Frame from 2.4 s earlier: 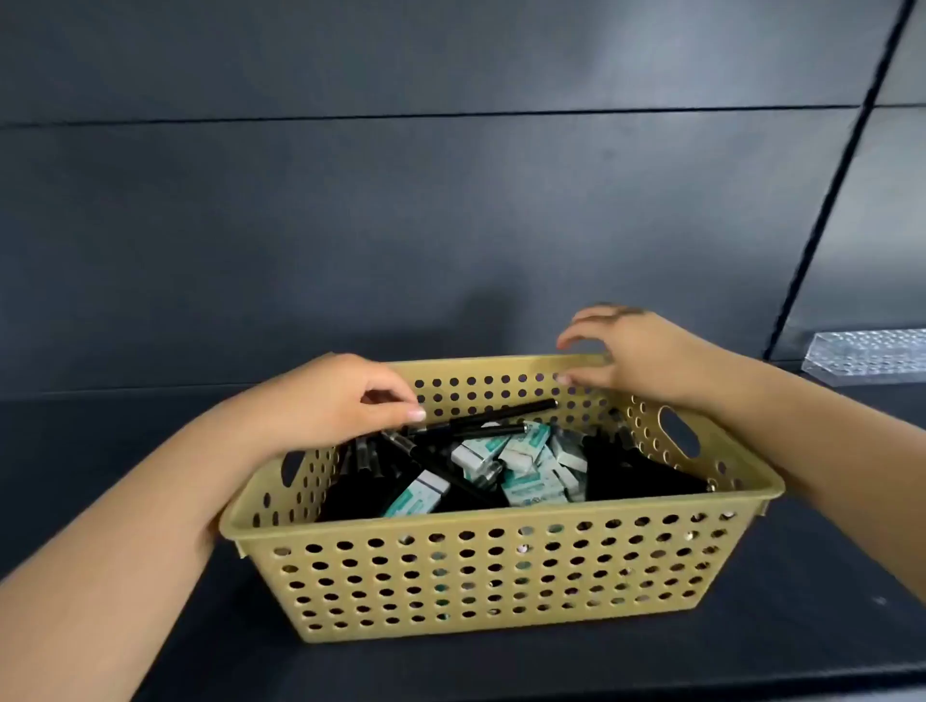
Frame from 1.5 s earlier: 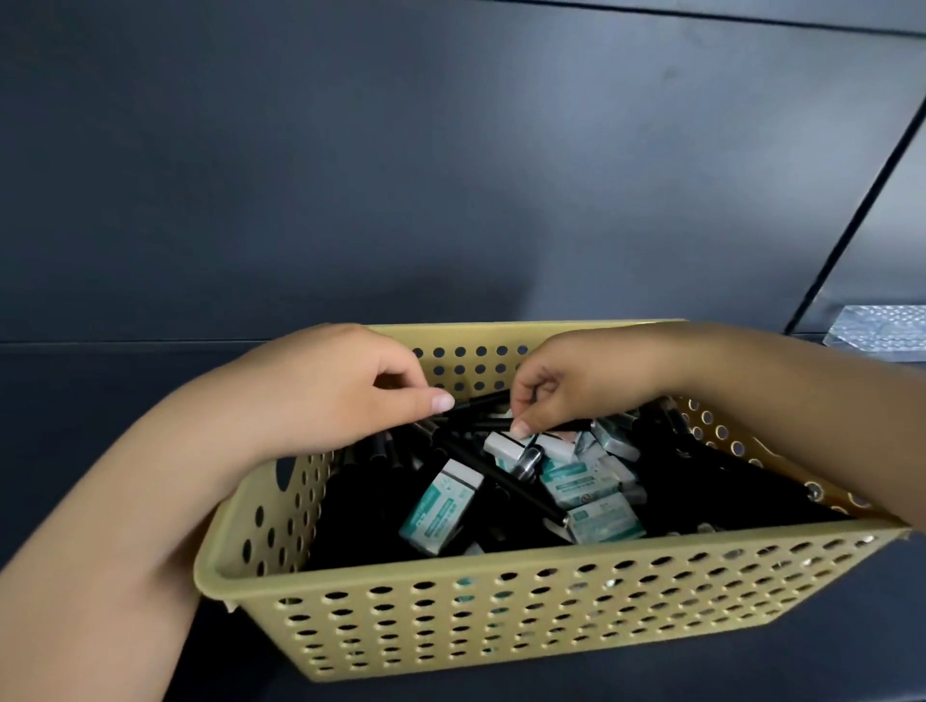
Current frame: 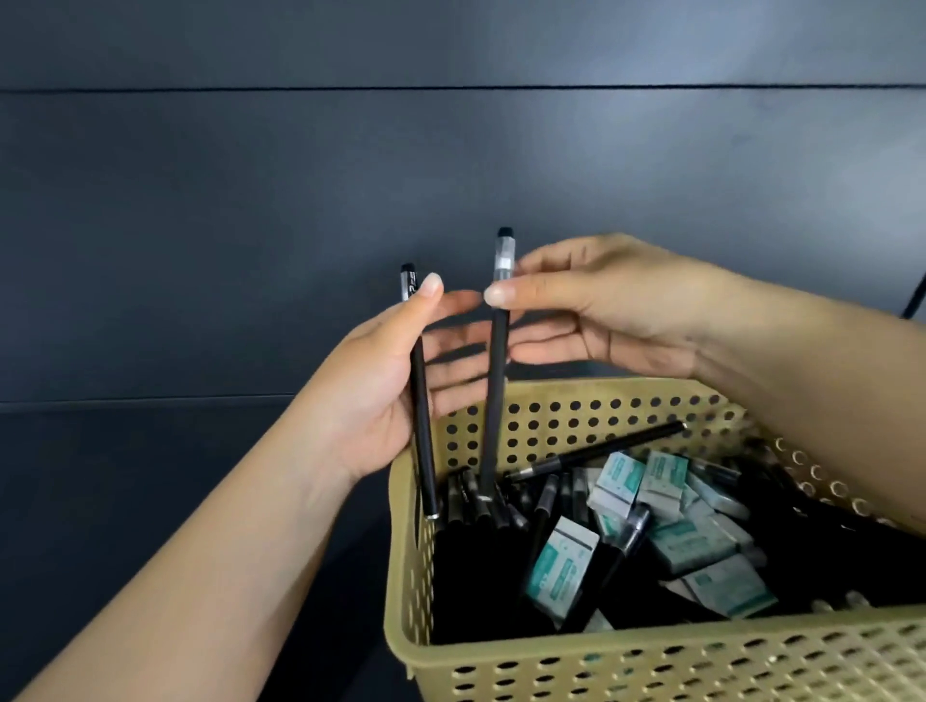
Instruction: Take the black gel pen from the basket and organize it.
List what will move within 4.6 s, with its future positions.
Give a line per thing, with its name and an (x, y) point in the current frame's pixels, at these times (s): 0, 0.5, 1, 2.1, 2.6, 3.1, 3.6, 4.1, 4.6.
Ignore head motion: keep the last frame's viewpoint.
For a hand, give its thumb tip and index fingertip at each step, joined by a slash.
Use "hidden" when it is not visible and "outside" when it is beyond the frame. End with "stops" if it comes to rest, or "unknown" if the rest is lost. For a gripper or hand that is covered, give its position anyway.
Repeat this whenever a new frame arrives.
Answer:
bunch of black gel pens: (420, 391) (379, 370) (376, 441) (373, 437) (371, 438) (349, 422) (470, 291) (470, 324) (475, 349)
handful of black gel pens: (485, 547) (485, 547) (484, 553) (501, 536) (483, 506) (486, 408) hidden hidden hidden
black gel pen: (496, 362) (383, 356) (383, 430) (380, 422) (378, 424) (356, 407) hidden hidden hidden
left hand: (446, 274)/(496, 295) (362, 246)/(413, 273) (394, 344)/(412, 381) (386, 344)/(406, 381) (394, 353)/(423, 363) (364, 326)/(402, 348) (455, 178)/(498, 199) (550, 282)/(529, 287) (563, 351)/(560, 334)
right hand: (482, 297)/(486, 294) (447, 429)/(473, 451) (442, 504)/(456, 491) (438, 531)/(451, 534) (430, 463)/(423, 452) (438, 356)/(436, 365) (423, 168)/(433, 196) (392, 212)/(408, 264) (412, 177)/(410, 207)

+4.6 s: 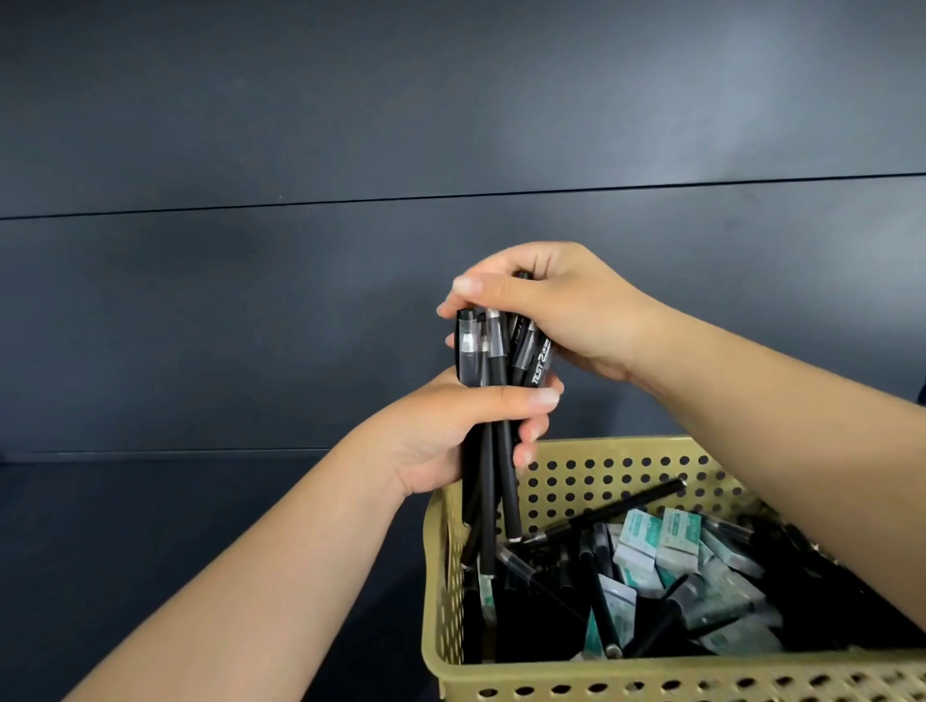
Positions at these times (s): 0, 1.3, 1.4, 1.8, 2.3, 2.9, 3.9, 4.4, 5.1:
bunch of black gel pens: (495, 412) (471, 439) (470, 436) (465, 437) (463, 445) (452, 425) (458, 438) (483, 440) (493, 454)
black gel pen: (596, 596) (575, 611) (575, 611) (547, 529) (603, 410) (507, 382) (497, 437) (524, 455) (529, 474)
black gel pen: (658, 622) (658, 622) (658, 622) (658, 622) (658, 622) (658, 622) (658, 622) (635, 623) (546, 441)
left hand: (565, 415)/(564, 401) (532, 425)/(519, 426) (524, 415)/(516, 420) (516, 404)/(504, 410) (524, 406)/(504, 416) (512, 394)/(501, 403) (517, 424)/(516, 402) (547, 461)/(538, 420) (550, 476)/(565, 443)
right hand: (447, 283)/(446, 306) (579, 641)/(553, 636) (578, 639)/(558, 634) (569, 543)/(540, 533) (583, 376)/(544, 339) (504, 406)/(495, 420) (538, 493)/(561, 513) (651, 624)/(651, 625) (547, 407)/(549, 402)

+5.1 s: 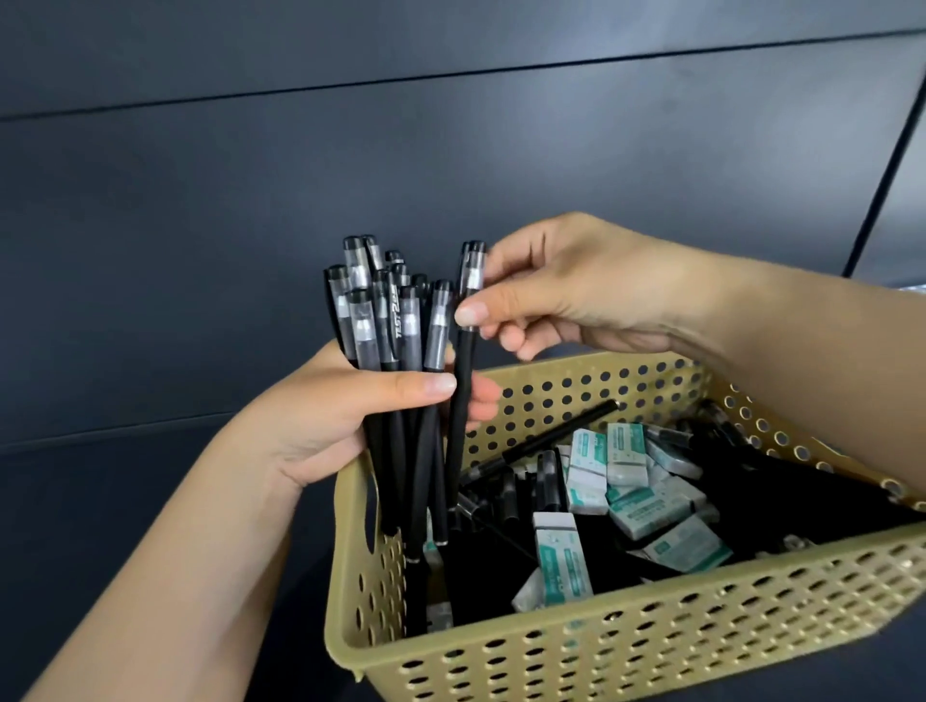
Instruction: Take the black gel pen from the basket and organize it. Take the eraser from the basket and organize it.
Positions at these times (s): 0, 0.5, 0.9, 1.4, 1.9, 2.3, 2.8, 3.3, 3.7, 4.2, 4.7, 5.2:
bunch of black gel pens: (402, 394) (439, 355) (767, 186) (838, 427) (843, 454) outside (863, 412) (837, 417) (855, 411) (859, 415) (876, 432) (845, 415)
black gel pen: (463, 369) (442, 342) hidden hidden hidden hidden hidden hidden hidden hidden hidden hidden
left hand: (469, 411)/(492, 369) (508, 395)/(498, 347) outside outside outside outside outside outside outside outside outside outside
right hand: (464, 329)/(468, 323) (415, 265)/(416, 234) unknown

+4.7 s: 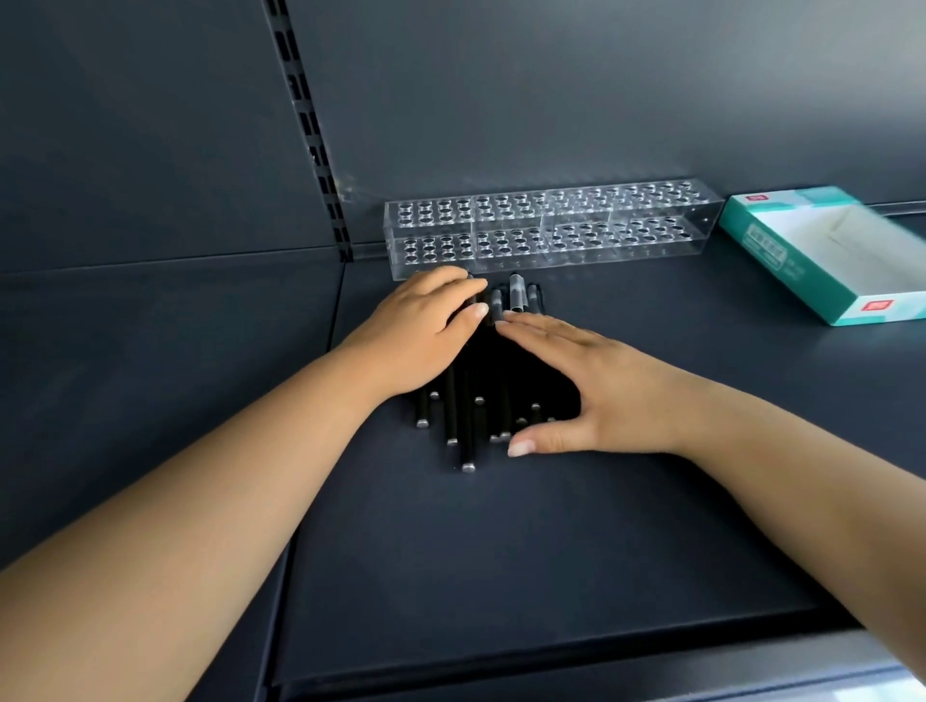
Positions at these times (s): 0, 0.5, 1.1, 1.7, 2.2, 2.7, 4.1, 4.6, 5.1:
bunch of black gel pens: (489, 369) (471, 357) (469, 301) stops
left hand: (481, 298)/(487, 268) (436, 278)/(443, 279) outside unknown
right hand: (510, 448)/(480, 311) (493, 422)/(463, 329) outside unknown

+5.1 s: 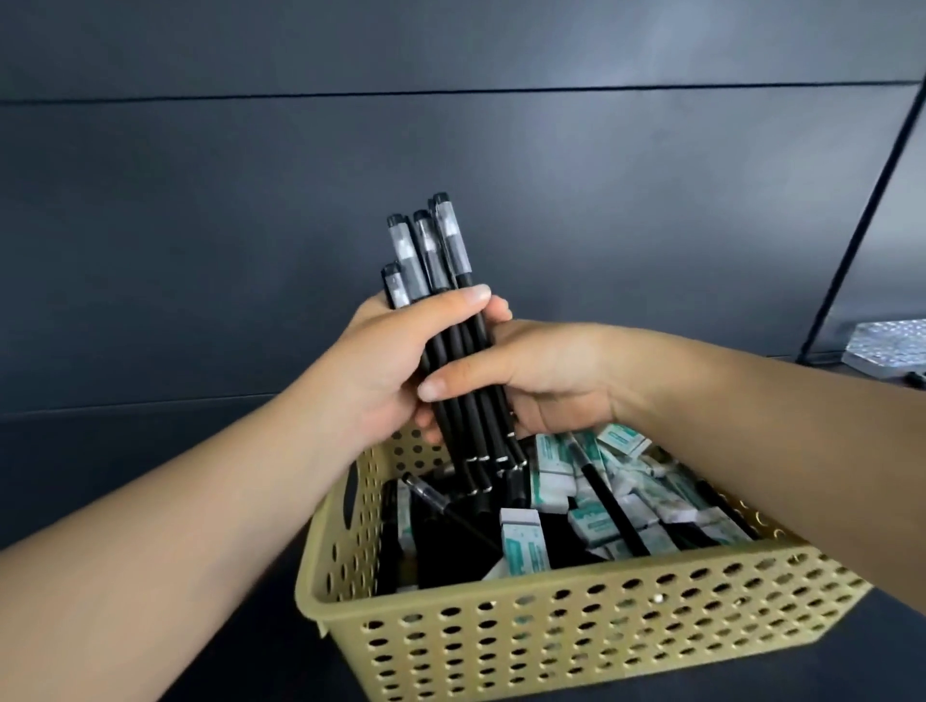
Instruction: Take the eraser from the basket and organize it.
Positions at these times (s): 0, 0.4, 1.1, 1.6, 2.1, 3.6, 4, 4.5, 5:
bunch of black gel pens: (456, 347) (399, 283) (286, 282) (283, 349) (347, 307) (428, 358) (418, 338) (399, 323) (392, 325)
black gel pen: (460, 521) (460, 521) (460, 521) (452, 424) (415, 310) hidden hidden hidden hidden
black gel pen: (605, 495) (605, 495) (605, 495) (605, 495) (605, 495) (534, 377) (456, 325) (432, 313) (420, 305)
black gel pen: (519, 438) (519, 438) (519, 438) (519, 438) (519, 438) (519, 438) (519, 438) (515, 464) (531, 478)
left hand: (488, 292)/(499, 302) (435, 234)/(415, 215) (363, 244)/(333, 212) (352, 292)/(337, 295) (387, 248)/(391, 243) (514, 393)/(492, 361) (481, 354)/(489, 339) (457, 329)/(454, 310) (444, 312)/(438, 302)
right hand: (414, 402)/(405, 396) (464, 272)/(408, 377) (426, 473)/(441, 482) (434, 433)/(438, 431) (384, 273)/(387, 308) (535, 359)/(520, 377) (488, 275)/(479, 304) (506, 442)/(520, 444) (538, 475)/(516, 468)

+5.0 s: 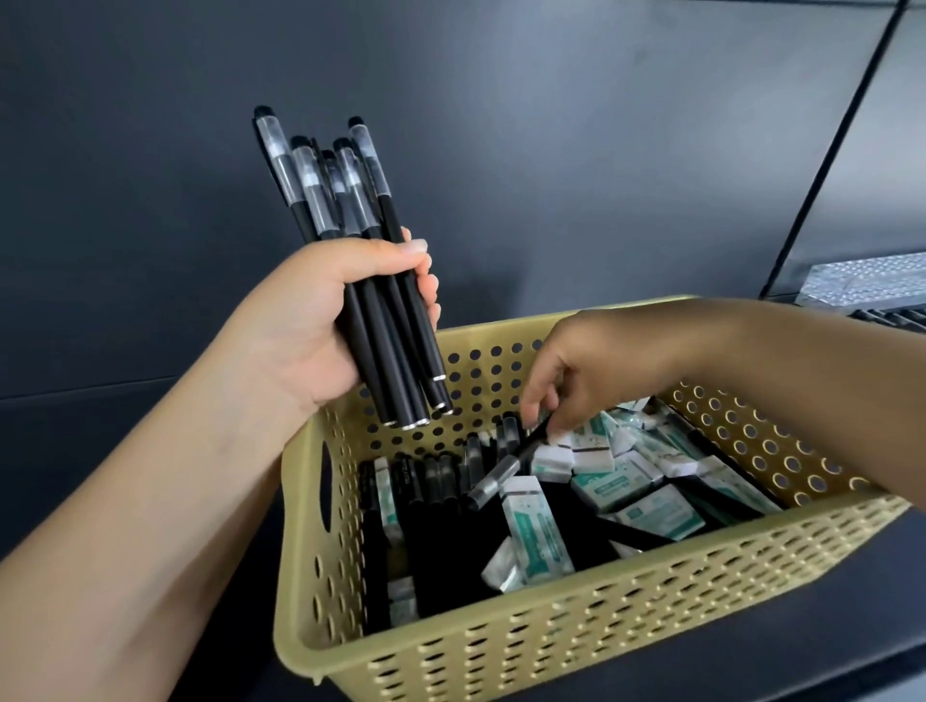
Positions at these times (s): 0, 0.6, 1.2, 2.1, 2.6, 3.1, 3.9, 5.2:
bunch of black gel pens: (365, 275) (329, 260) (349, 258) (377, 265) (374, 264) (339, 265) (199, 88) hidden
black gel pen: (398, 249) (351, 218) (377, 226) hidden hidden hidden hidden hidden
black gel pen: (528, 446) (514, 481) (479, 496) (463, 315) (445, 300) (405, 295) hidden hidden
black gel pen: hidden (621, 533) (621, 533) (621, 533) (631, 451) (641, 377) (347, 108) hidden
left hand: (426, 258)/(417, 247) (386, 216)/(367, 209) (415, 233)/(400, 220) (445, 269)/(472, 262) (458, 267)/(455, 248) (410, 237)/(396, 229) (368, 54)/(293, 11) unknown
right hand: (534, 441)/(510, 436) (534, 417)/(527, 415) (492, 513)/(501, 479) (462, 384)/(520, 418) unknown

